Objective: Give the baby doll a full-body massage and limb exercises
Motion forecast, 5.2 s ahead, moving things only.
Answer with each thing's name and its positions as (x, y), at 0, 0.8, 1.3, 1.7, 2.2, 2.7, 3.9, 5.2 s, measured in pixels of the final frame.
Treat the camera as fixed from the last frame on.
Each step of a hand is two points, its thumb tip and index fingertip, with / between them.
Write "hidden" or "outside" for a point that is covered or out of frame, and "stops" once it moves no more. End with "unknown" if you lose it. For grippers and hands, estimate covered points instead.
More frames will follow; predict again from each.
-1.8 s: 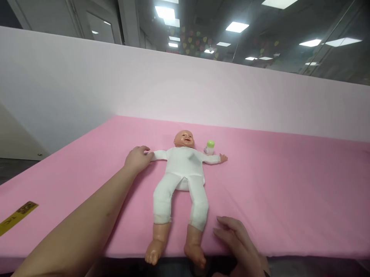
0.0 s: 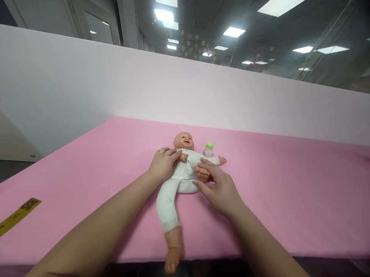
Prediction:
left hand: (178, 160)/(184, 153) (158, 148)/(156, 147) (161, 149)/(157, 147) (172, 157)/(177, 149) (173, 156)/(174, 146) (156, 146)/(154, 148) (175, 157)/(175, 150) (177, 160)/(179, 152)
right hand: (198, 180)/(198, 164) (214, 226)/(216, 211) (211, 233)/(207, 218) (200, 187)/(196, 175) (203, 195)/(202, 185) (215, 250)/(208, 235) (197, 185)/(197, 182) (199, 193)/(198, 184)

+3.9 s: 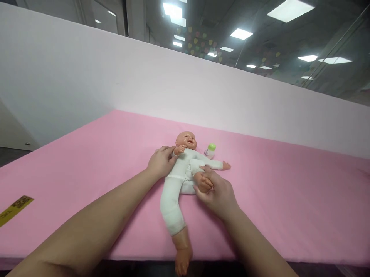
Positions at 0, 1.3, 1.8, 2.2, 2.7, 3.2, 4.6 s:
left hand: (177, 156)/(178, 149) (179, 159)/(182, 152) (178, 157)/(177, 148) (158, 144)/(158, 147) (169, 148)/(166, 144) (179, 159)/(182, 150) (174, 153)/(173, 149)
right hand: (200, 186)/(200, 183) (202, 195)/(202, 186) (199, 192)/(201, 181) (211, 237)/(204, 224) (213, 234)/(210, 218) (202, 185)/(203, 173) (204, 203)/(210, 186)

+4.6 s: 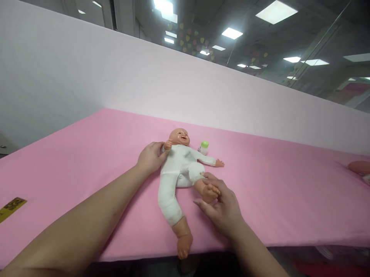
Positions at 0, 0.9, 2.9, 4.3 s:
right hand: (198, 198)/(203, 181) (204, 217)/(207, 199) (205, 234)/(200, 219) (196, 147)/(190, 152)

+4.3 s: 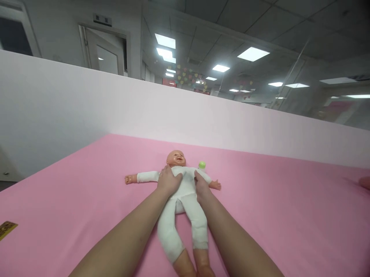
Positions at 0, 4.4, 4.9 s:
baby doll with white cloth body: (182, 189) (170, 194) (173, 188)
right hand: (192, 169)/(187, 174) (195, 184)/(197, 180) (174, 224)/(169, 220)

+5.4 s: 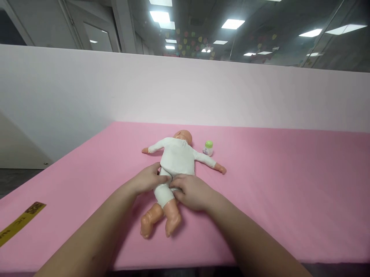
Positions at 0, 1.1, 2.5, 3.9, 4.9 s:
baby doll with white cloth body: (177, 164) (182, 169) (177, 175) (178, 181) (177, 183)
left hand: (169, 179)/(169, 172) (172, 190)/(179, 175) (176, 181)/(180, 182) (171, 187)/(180, 163) (173, 189)/(181, 157)
right hand: (176, 192)/(170, 194) (193, 207)/(192, 205) (183, 182)/(183, 183) (182, 174)/(182, 164) (179, 173)/(184, 154)

